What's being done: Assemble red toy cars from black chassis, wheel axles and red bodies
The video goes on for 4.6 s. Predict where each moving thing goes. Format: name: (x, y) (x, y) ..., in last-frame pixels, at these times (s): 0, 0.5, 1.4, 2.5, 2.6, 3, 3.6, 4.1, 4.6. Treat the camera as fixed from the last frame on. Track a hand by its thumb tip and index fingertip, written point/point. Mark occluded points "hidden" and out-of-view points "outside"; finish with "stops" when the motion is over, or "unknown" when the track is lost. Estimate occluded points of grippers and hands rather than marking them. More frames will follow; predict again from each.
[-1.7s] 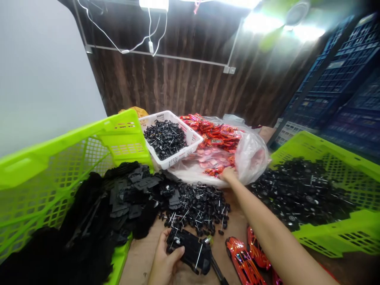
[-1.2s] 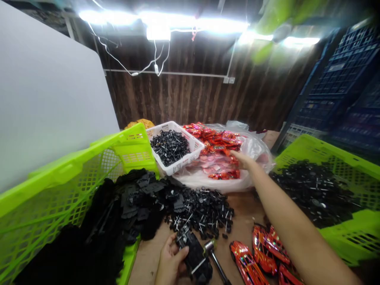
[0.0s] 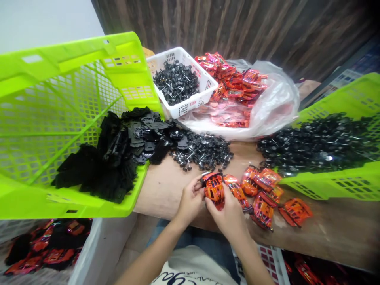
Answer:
black toy car chassis: (205, 185) (197, 189) (183, 195) (186, 200) (189, 206) (190, 200) (189, 196) hidden hidden
red toy car body: (214, 189) (208, 198) (186, 200) (187, 193) (189, 197) (193, 196) (199, 193) (204, 191) (243, 193)
small hammer with black handle: (208, 184) (208, 184) (208, 184) (208, 184) (210, 188) (219, 204) (218, 231) (214, 214) (211, 200)
left hand: (209, 189)/(207, 176) (211, 199)/(206, 184) (184, 195)/(184, 188) (186, 197)/(185, 195) (188, 200)/(187, 198) (188, 192)/(184, 187) (186, 191)/(184, 185) (199, 198)/(207, 186) (236, 206)/(250, 204)
right hand: (208, 198)/(218, 182) (213, 192)/(211, 181) (193, 193)/(193, 197) (196, 196)/(193, 196) (197, 188)/(197, 193) (214, 203)/(219, 207) (231, 253)/(224, 253) (208, 197)/(205, 183) (252, 208)/(249, 199)

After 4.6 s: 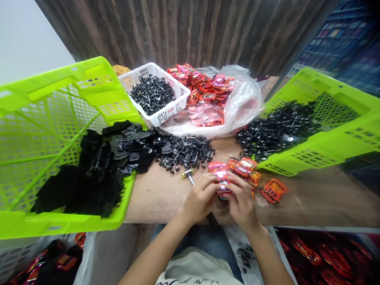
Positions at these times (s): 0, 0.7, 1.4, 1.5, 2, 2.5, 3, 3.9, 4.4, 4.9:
red toy car body: (222, 184) (221, 172) (221, 187) stops
black toy car chassis: hidden hidden (171, 172) (174, 170) (177, 176) (166, 171) (166, 181) (184, 185) (184, 182) hidden
red toy car body: hidden hidden hidden hidden hidden (199, 139) (191, 193) (194, 187) (194, 185) (185, 197)
left hand: (214, 196)/(224, 191) (143, 161)/(137, 152) (178, 174)/(171, 169) (179, 173)/(172, 167) (176, 173)/(165, 170) (166, 172)/(158, 166) (164, 178)/(157, 170) (188, 186)/(186, 175) (188, 185)/(188, 174) (182, 199)/(179, 187)
right hand: (229, 195)/(224, 187) (214, 175)/(209, 171) (183, 184)/(178, 186) (184, 182)/(180, 182) unknown

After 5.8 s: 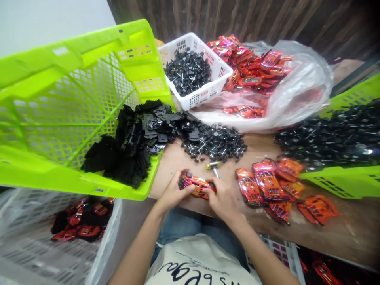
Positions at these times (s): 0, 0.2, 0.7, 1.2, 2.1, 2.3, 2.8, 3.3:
small hammer with black handle: (223, 186) (223, 186) (223, 186) (223, 186) (223, 186) (225, 191) (231, 215) (224, 194)
black toy car chassis: hidden (194, 194) (194, 192) (193, 193) (193, 191) (199, 187) (199, 184) hidden
red toy car body: (197, 186) (196, 188) (194, 186) (193, 186) hidden hidden hidden (211, 183)
left hand: (194, 190)/(190, 173) (190, 195)/(190, 182) (194, 192)/(191, 187) (194, 192)/(192, 192) (196, 186)/(195, 186) (197, 182)/(194, 180) (197, 181)/(195, 177) (206, 186)/(213, 170)
right hand: (206, 187)/(204, 185) (206, 180)/(201, 183) (200, 190)/(199, 190) (201, 190)/(198, 194) (204, 172)/(204, 181) (218, 190)/(221, 192) (243, 238)/(234, 242) (218, 193)/(217, 177)

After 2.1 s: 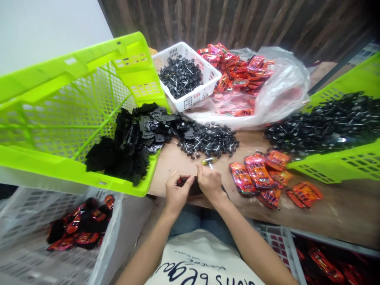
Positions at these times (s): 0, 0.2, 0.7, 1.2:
small hammer with black handle: (220, 184) (220, 183) (226, 204) (216, 182)
black toy car chassis: (190, 184) (196, 181) (196, 179) hidden
left hand: (193, 179)/(191, 180) (193, 175)/(191, 174) (194, 176)/(191, 172) (201, 177)/(206, 161)
right hand: (200, 166)/(200, 175) (213, 182)/(216, 185) (237, 222)/(230, 229) (212, 183)/(211, 168)

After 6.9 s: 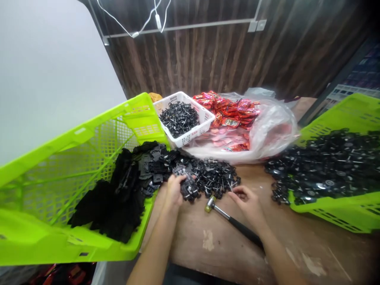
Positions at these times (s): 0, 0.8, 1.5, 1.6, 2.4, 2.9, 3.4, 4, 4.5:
black toy car chassis: (187, 183) (213, 205) (206, 204) (204, 205) (206, 209) (215, 221) (216, 221) hidden hidden
red toy car body: hidden hidden hidden hidden (244, 185) (227, 228) (227, 229) (225, 239) (199, 231)
wheel axle: (230, 188) (226, 206) (216, 208) (213, 209) (210, 216) hidden hidden hidden hidden
left hand: (188, 173)/(185, 172) (214, 211)/(208, 190) (201, 200)/(191, 194) (198, 200)/(190, 194) (200, 201)/(194, 193) (221, 224)/(218, 210) (219, 225)/(219, 212) (228, 239)/(221, 223) (205, 231)/(200, 218)
right hand: (229, 194)/(231, 195) (229, 214)/(229, 216) unknown

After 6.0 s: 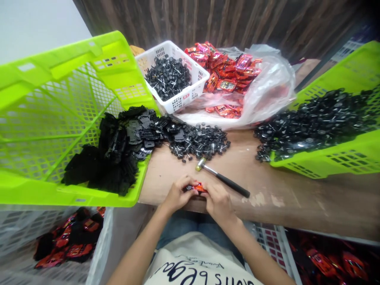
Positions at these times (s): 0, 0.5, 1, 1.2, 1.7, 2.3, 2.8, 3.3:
small hammer with black handle: (224, 179) (224, 179) (222, 198) (221, 207) (228, 181) (237, 191) stops
black toy car chassis: (195, 192) (199, 191) (193, 179) (194, 183) (198, 183) (204, 184) (195, 185) (196, 185)
red toy car body: (197, 188) hidden hidden hidden (207, 177) (204, 178) (196, 180) (196, 180)
left hand: (197, 192)/(197, 188) (197, 183)/(195, 183) (190, 176)/(187, 173) (191, 177)/(189, 173) (206, 181)/(207, 164) (198, 186)/(204, 173) (194, 187)/(193, 180) (194, 184)/(199, 179)
right hand: (204, 191)/(201, 191) (215, 174)/(213, 176) unknown

